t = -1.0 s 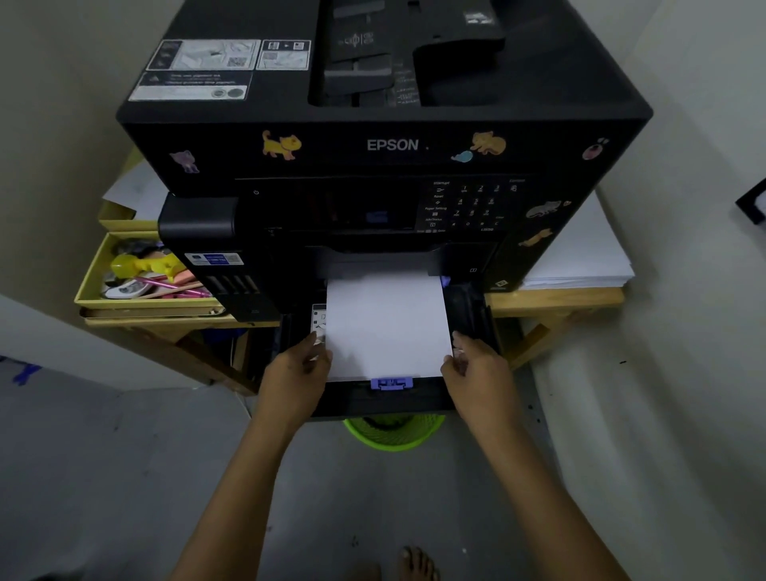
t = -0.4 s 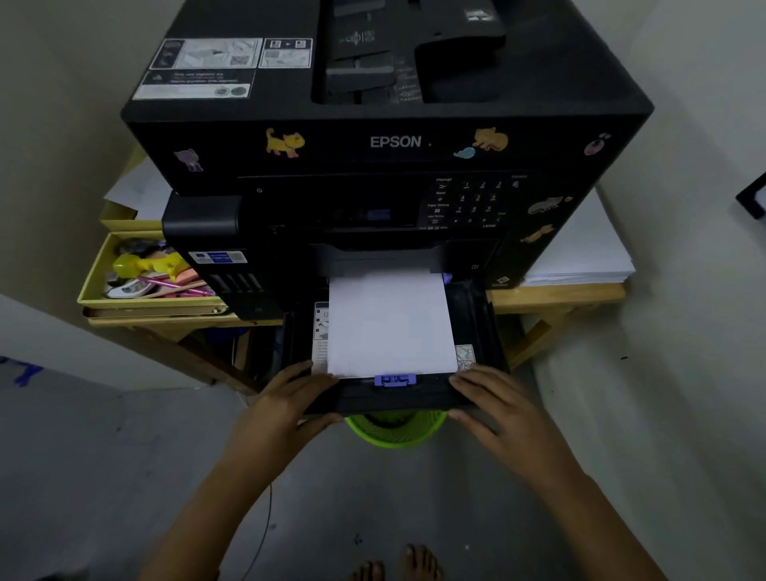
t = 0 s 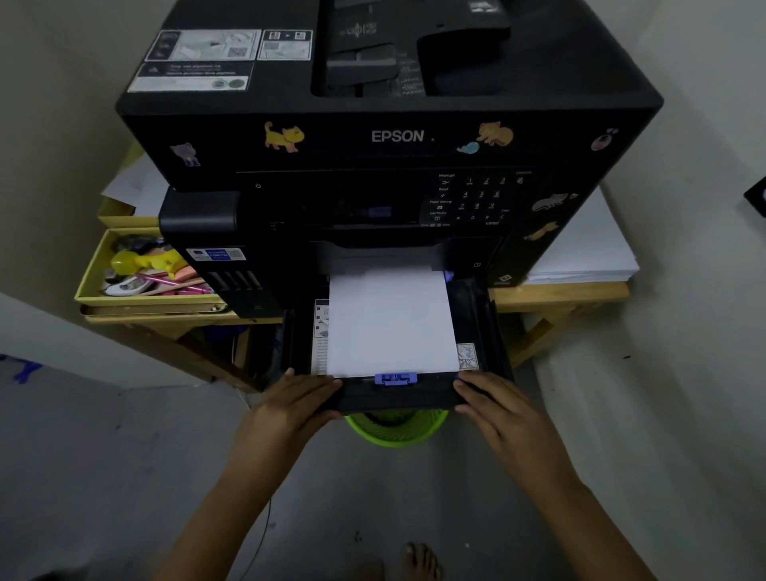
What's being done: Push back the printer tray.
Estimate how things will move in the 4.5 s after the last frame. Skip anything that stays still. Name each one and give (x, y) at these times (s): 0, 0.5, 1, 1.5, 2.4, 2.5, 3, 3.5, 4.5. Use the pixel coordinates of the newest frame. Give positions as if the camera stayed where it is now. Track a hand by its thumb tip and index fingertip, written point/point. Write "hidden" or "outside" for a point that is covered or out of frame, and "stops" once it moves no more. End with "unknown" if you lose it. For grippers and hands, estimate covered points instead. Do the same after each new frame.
black printer paper tray: (393, 356) (391, 328) (390, 307) (388, 288) (388, 280) (388, 279) (388, 279) (389, 278) (392, 271)
white paper stack: (391, 321) (390, 303) (389, 286) (388, 269) hidden hidden hidden hidden hidden
left hand: (337, 414)/(335, 383) (335, 369)/(332, 345) (334, 335)/(330, 312) (332, 301)/(324, 289) (338, 285)/(310, 247) (338, 284)/(310, 247) (338, 284)/(310, 245) (340, 283)/(310, 246) (359, 290)/(314, 253)
right hand: (466, 407)/(461, 382) (457, 364)/(457, 342) (453, 332)/(451, 310) (447, 295)/(450, 274) (444, 282)/(478, 238) (444, 278)/(480, 235) (444, 277)/(481, 233) (444, 274)/(480, 232) (434, 294)/(472, 249)

